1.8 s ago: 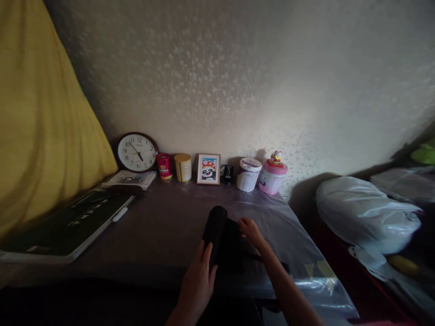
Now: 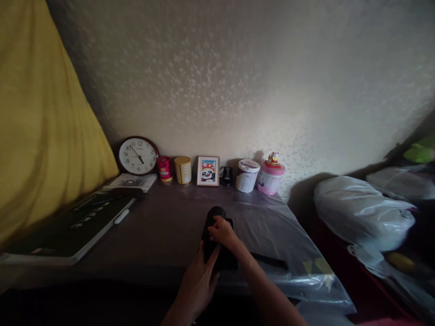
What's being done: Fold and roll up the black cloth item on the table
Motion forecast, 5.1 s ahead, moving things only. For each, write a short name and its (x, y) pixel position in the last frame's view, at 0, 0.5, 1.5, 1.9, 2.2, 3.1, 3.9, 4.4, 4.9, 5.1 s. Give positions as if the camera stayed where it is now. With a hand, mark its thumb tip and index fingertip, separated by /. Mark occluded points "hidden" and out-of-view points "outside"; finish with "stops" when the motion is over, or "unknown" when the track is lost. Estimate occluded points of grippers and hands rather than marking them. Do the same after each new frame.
left hand: (211, 271)/(217, 246) (209, 266)/(209, 244) (208, 265)/(206, 242) (208, 265)/(205, 242) (207, 264)/(204, 242) (206, 264)/(203, 245) (206, 269)/(204, 243) (202, 270)/(202, 241) stops
right hand: (211, 229)/(210, 221) (211, 234)/(205, 231) (229, 227)/(226, 222) (228, 232)/(222, 225) (226, 233)/(222, 220) (212, 229)/(207, 230) (206, 232)/(201, 226) (228, 208)/(225, 206) (224, 226)/(220, 222) (224, 230)/(217, 224)

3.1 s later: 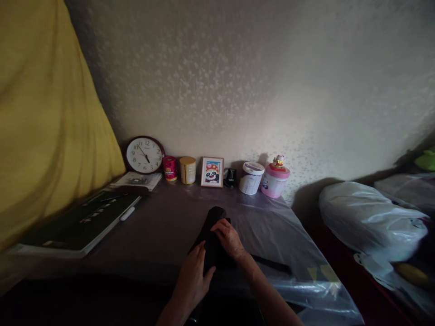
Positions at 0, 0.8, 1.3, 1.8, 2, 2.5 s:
right hand: (216, 230)/(211, 231) (210, 232)/(204, 226) (232, 209)/(228, 208) (228, 228)/(223, 224) (227, 232)/(220, 226) (226, 232)/(221, 224)

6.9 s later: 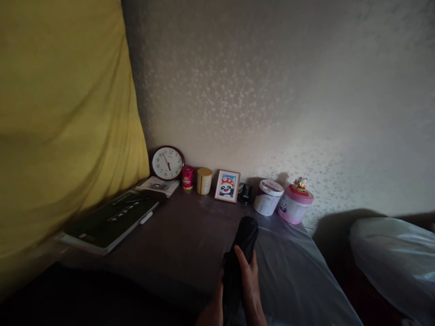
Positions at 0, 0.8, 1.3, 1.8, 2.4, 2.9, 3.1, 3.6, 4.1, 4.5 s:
black folding umbrella: (237, 263) (235, 266) (232, 265) (226, 258) (223, 259) (222, 261) (221, 261) (218, 262) stops
left hand: (231, 310)/(225, 275) outside/(222, 274) outside/(217, 272) (213, 294)/(214, 255) (208, 294)/(216, 258) (208, 295)/(221, 265) (205, 295)/(219, 267) (200, 301)/(205, 265) (194, 306)/(210, 266) (191, 305)/(207, 267)
right hand: (238, 247)/(241, 243) (236, 252)/(239, 247) (230, 253)/(237, 247) (226, 254)/(237, 244) (230, 264)/(230, 263) (228, 260)/(228, 259) (222, 257)/(220, 255) (230, 239)/(229, 242) (219, 256)/(211, 247) (218, 253)/(212, 254)

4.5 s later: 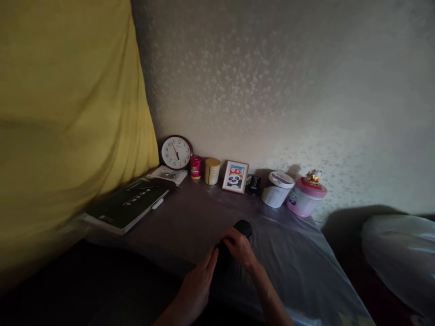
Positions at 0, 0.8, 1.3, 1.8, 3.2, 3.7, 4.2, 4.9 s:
black folding umbrella: (227, 251) (231, 248) (220, 245) (220, 243) (255, 250) (242, 246) (242, 248) (251, 259)
left hand: (201, 283)/(216, 251) (203, 280)/(215, 250) (203, 268)/(200, 240) (192, 269)/(203, 238) (225, 302)/(222, 292) (222, 288)/(225, 268) (223, 280)/(229, 251) (224, 293)/(226, 255)
right hand: (227, 240)/(221, 240) (283, 264)/(279, 261) stops

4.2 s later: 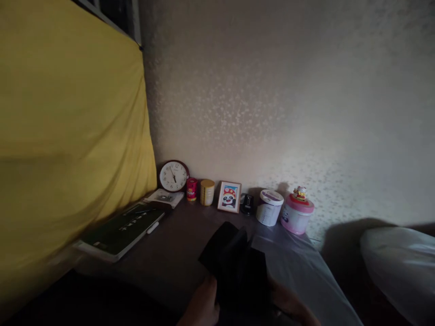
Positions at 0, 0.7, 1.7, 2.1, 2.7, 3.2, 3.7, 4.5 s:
black folding umbrella: (235, 269) (243, 280) (239, 283) (240, 282) (239, 281) (243, 277) (242, 278) (237, 276)
left hand: (216, 306)/(222, 273) (217, 322)/(219, 279) (210, 313)/(223, 291) (218, 321)/(231, 284) (220, 304)/(234, 282) (216, 318)/(231, 274) (220, 321)/(230, 275) (223, 314)/(221, 287)
right hand: (266, 299)/(261, 302) (277, 260)/(272, 257) (233, 247)/(230, 248) (233, 248)/(232, 250) (234, 253)/(233, 258) (273, 255)/(269, 252) (265, 279)/(265, 275) (226, 257)/(227, 252)

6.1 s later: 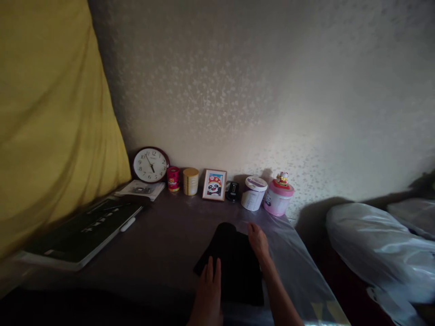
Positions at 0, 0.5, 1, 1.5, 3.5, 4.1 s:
left hand: (210, 308)/(218, 262) (209, 309)/(217, 262) (215, 302)/(215, 262) (214, 298)/(215, 267) (215, 301)/(215, 260) (212, 305)/(214, 260)
right hand: (249, 227)/(247, 225) (253, 260)/(253, 259) unknown

